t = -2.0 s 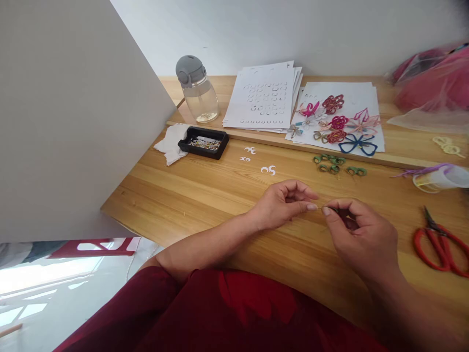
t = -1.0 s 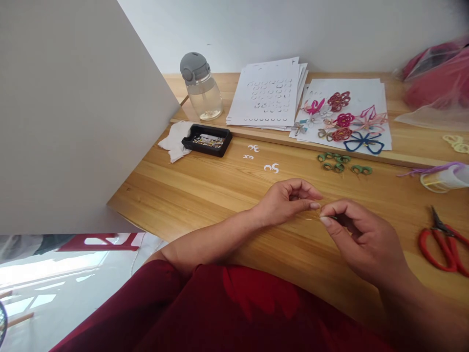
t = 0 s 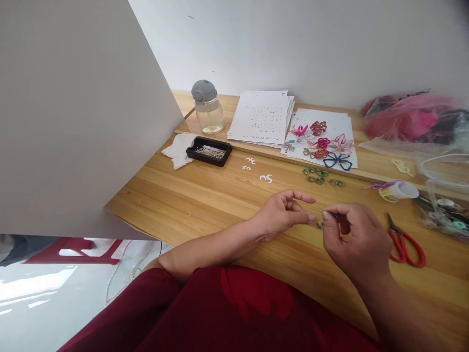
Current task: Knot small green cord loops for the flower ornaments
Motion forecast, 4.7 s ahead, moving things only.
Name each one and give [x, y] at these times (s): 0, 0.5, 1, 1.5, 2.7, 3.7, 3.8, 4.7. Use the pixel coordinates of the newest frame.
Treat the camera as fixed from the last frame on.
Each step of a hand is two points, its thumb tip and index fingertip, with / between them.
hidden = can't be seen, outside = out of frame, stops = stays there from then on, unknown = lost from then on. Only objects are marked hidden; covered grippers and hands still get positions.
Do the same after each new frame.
small green cord loop with thin wire tail: [337, 219] [345, 225] [353, 230] [352, 234] [332, 234] [331, 240] [332, 242] hidden
left hand: [331, 223]/[314, 203] [352, 242]/[323, 204] [331, 228]/[317, 225] [328, 218]/[324, 215] [338, 235]/[313, 229] [344, 250]/[317, 238] [342, 248]/[313, 238] [341, 248]/[313, 242]
right hand: [327, 214]/[325, 213] [338, 214]/[338, 218] [338, 225]/[338, 230] [341, 228]/[339, 229] [329, 237]/[334, 217] [324, 245]/[327, 250] [321, 245]/[328, 227] [328, 247]/[325, 246]

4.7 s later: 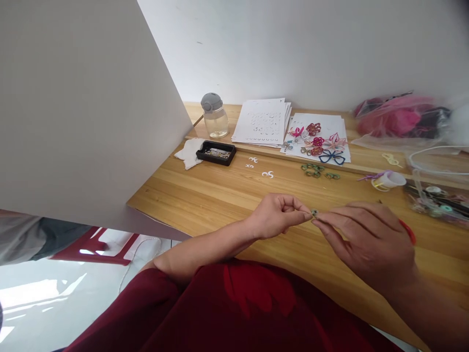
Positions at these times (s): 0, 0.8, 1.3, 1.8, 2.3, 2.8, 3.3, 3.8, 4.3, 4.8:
small green cord loop with thin wire tail: hidden hidden hidden [294, 227] [293, 216] [292, 206] [321, 229] [318, 208] stops
left hand: [327, 217]/[307, 219] [324, 224]/[309, 222] [315, 229]/[299, 230] [289, 223]/[283, 224] [284, 208]/[273, 210] [287, 204]/[281, 208] [317, 220]/[308, 220] [316, 202]/[305, 206] [316, 200]/[302, 206] [313, 204]/[303, 208]
right hand: [321, 223]/[316, 219] [316, 221]/[322, 230] [316, 234]/[309, 230] [288, 229]/[297, 216] [283, 212]/[281, 214] [283, 211]/[288, 208] [313, 218]/[320, 231] [307, 212]/[308, 200] [312, 208]/[307, 204] [305, 205]/[307, 208]

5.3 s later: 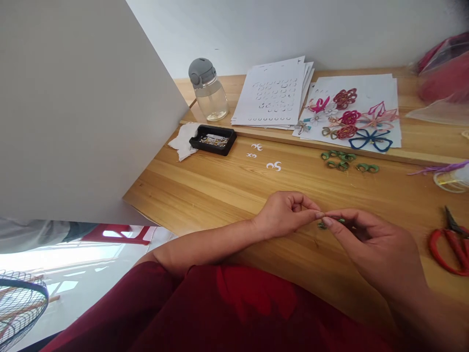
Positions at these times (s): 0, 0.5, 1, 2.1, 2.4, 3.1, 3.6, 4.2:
small green cord loop with thin wire tail: [339, 221] [351, 219] [349, 226] [360, 217] [373, 225] [367, 218] [364, 218] [355, 221]
left hand: [336, 215]/[318, 215] [336, 213]/[319, 216] [340, 226]/[320, 222] [352, 230]/[325, 229] [371, 240]/[338, 237] [348, 224]/[317, 221] [335, 215]/[311, 218] [320, 198]/[330, 189]
right hand: [325, 217]/[324, 217] [330, 217]/[331, 220] [335, 226]/[334, 231] [347, 217]/[348, 225] [348, 210]/[346, 212] [343, 212]/[344, 218] [344, 218]/[345, 221] [341, 222]/[335, 227]

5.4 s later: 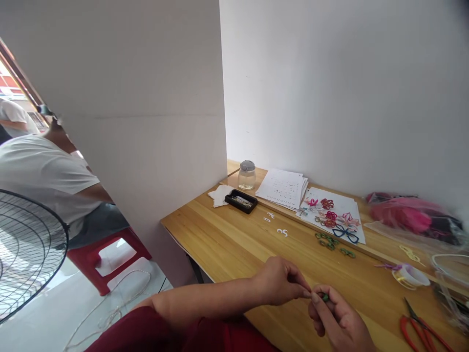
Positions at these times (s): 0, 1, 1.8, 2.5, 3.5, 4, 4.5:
small green cord loop with thin wire tail: [325, 297] [331, 287] [331, 283] hidden hidden [331, 286] [331, 288]
left hand: [320, 303]/[311, 294] [314, 284]/[310, 286] [327, 284]/[310, 283] [331, 295]/[318, 290] [320, 289]/[312, 288] [323, 286]/[314, 286] [331, 294]/[315, 290]
right hand: [314, 290]/[313, 300] [301, 292]/[303, 306] [319, 273]/[319, 281] [327, 283]/[331, 301] [331, 300]/[318, 292] [320, 295]/[324, 283] [323, 281]/[329, 308]

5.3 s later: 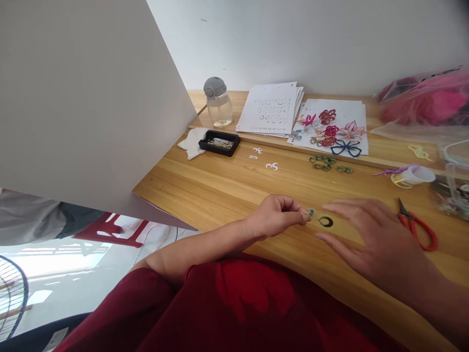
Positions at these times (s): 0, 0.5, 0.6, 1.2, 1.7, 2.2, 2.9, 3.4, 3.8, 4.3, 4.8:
small green cord loop with thin wire tail: [325, 221] hidden hidden hidden hidden hidden hidden hidden [342, 222] [337, 226] [341, 222]
left hand: [315, 220]/[305, 221] [323, 223]/[307, 223] [323, 220]/[307, 221] [319, 217]/[308, 219] [317, 217]/[312, 221] [311, 213]/[309, 211] [316, 218]/[315, 208] [326, 223]/[314, 210] [314, 221]/[306, 219] [322, 228]/[316, 228] [326, 224]/[310, 220]
right hand: [317, 231]/[321, 212] [320, 221]/[321, 227] [318, 221]/[319, 227] [313, 219]/[315, 217] [317, 218]/[317, 222] [317, 217]/[319, 223] [315, 210]/[321, 217] [322, 214]/[326, 221] [323, 221]/[328, 228] [312, 223]/[319, 229] [322, 217]/[328, 228]

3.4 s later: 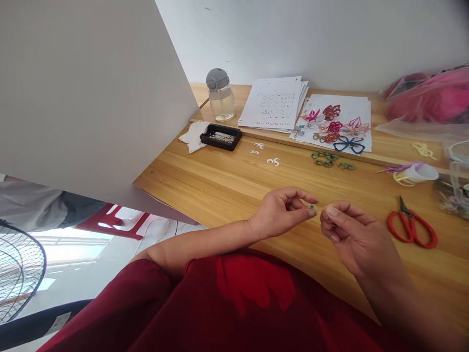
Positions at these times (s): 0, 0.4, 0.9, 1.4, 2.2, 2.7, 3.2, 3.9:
left hand: [326, 217]/[315, 204] [314, 215]/[307, 213] [323, 222]/[317, 222] [326, 217]/[310, 215] [331, 216]/[311, 215] [327, 224]/[311, 220] [324, 204]/[321, 200] [326, 212]/[322, 211]
right hand: [323, 208]/[327, 215] [324, 215]/[328, 222] [312, 217]/[319, 224] [323, 211]/[328, 222] [325, 217]/[328, 222] [326, 212]/[330, 219] [329, 208]/[331, 213] [325, 209]/[326, 217]

